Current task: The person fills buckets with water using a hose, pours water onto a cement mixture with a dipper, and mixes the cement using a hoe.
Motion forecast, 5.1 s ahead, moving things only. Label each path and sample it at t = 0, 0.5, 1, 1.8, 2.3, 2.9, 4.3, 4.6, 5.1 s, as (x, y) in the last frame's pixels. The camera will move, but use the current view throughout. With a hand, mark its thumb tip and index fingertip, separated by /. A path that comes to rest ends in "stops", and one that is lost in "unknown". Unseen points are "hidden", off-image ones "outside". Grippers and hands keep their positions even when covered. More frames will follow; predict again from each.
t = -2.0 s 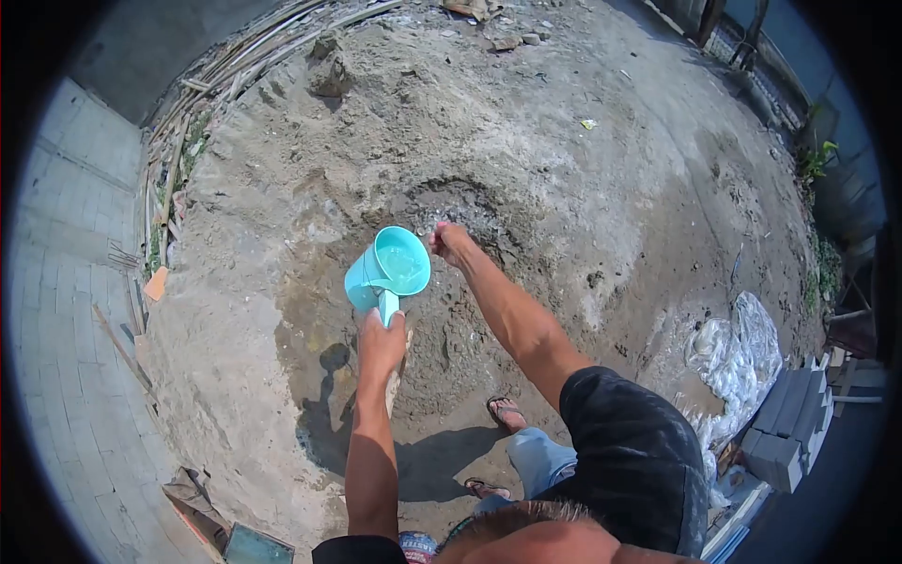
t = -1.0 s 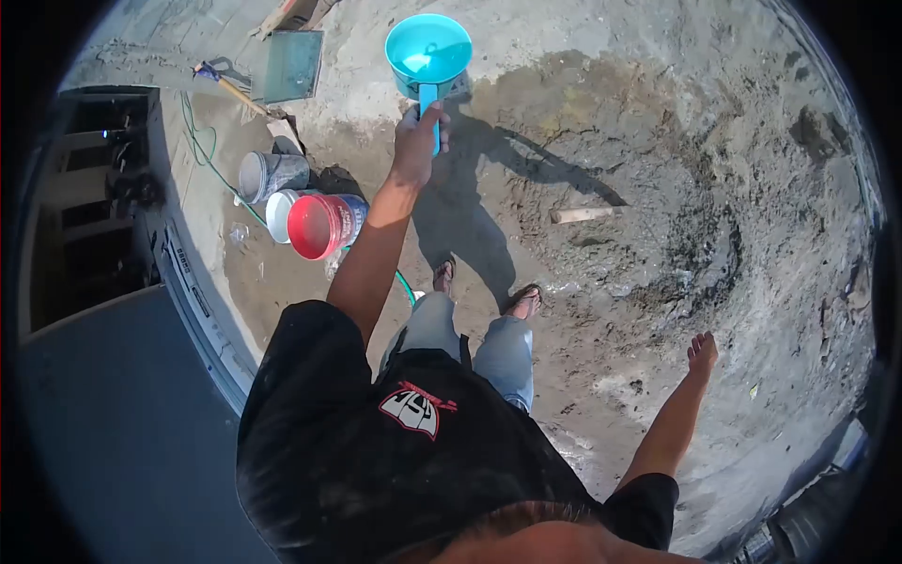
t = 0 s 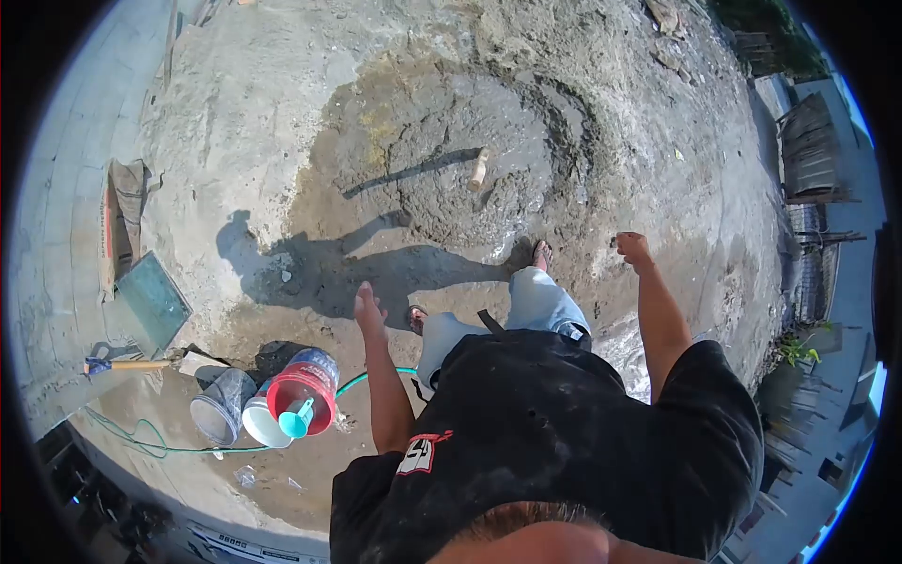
wooden-handled hoe: (481, 168) (489, 168) (491, 193) (550, 134) (539, 127) (533, 113) (512, 112) (502, 110) (516, 144)
left hand: (364, 284)/(365, 285) (499, 194)/(481, 197) (515, 243)/(499, 236) (546, 178)/(537, 174) (540, 159)/(533, 156) (536, 146)/(530, 143) (509, 142)/(503, 133) (502, 130)/(498, 123) (526, 196)/(516, 187)
right hand: (615, 233)/(615, 236) (597, 172)/(595, 178) (484, 192)/(489, 197) (543, 125)/(544, 128) (534, 102)/(536, 106) (527, 89)/(529, 93) (504, 95)/(506, 98) (495, 97)/(498, 103) (507, 141)/(511, 142)

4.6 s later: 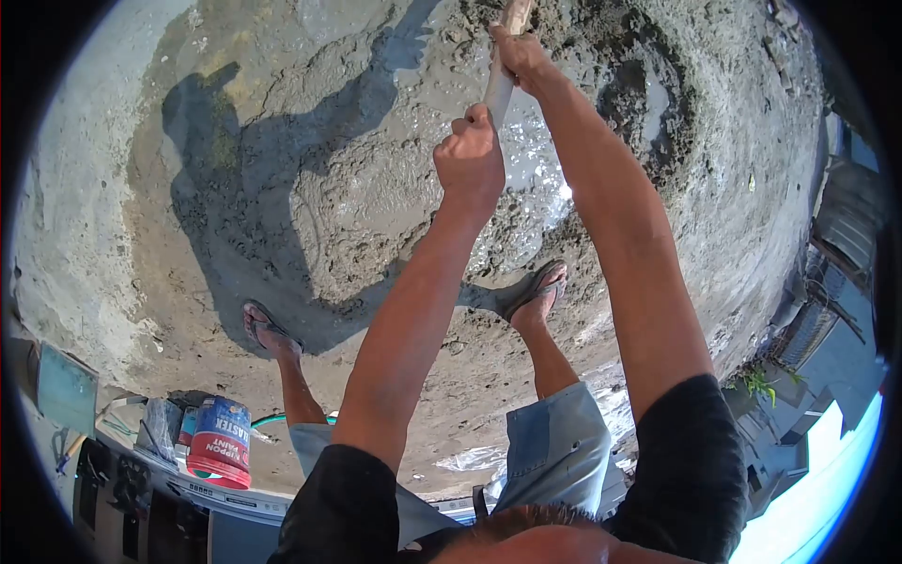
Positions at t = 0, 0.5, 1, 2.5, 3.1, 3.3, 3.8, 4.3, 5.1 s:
wooden-handled hoe: (507, 49) (519, 166) (478, 80) (474, 144) (638, 229) (542, 237) (591, 273) (473, 312) (347, 267)
left hand: (483, 148)/(475, 124) (488, 384)/(470, 361) (477, 291)/(454, 263) (459, 370)/(441, 349) (490, 423)/(478, 394) (434, 432)/(419, 403) (426, 460)/(416, 433) (403, 525)/(386, 503) (417, 496)/(401, 481)
right hand: (488, 26)/(497, 41) (486, 194)/(500, 186) (450, 88)/(457, 92) (449, 117)/(477, 115) (592, 222)/(594, 226) (518, 219)/(517, 227) (544, 263)/(546, 269) (429, 330)/(448, 323) (323, 309)/(361, 288)

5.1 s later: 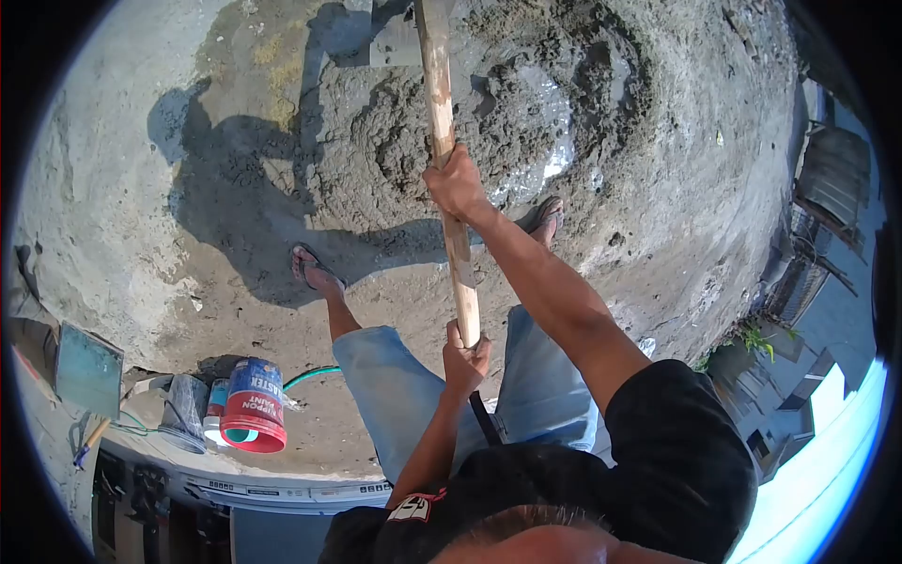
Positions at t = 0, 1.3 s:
wooden-handled hoe: (444, 148) (467, 254)
left hand: (484, 334)/(470, 323) (409, 442)/(396, 422)
right hand: (430, 171)/(449, 164) (431, 282)/(446, 280)

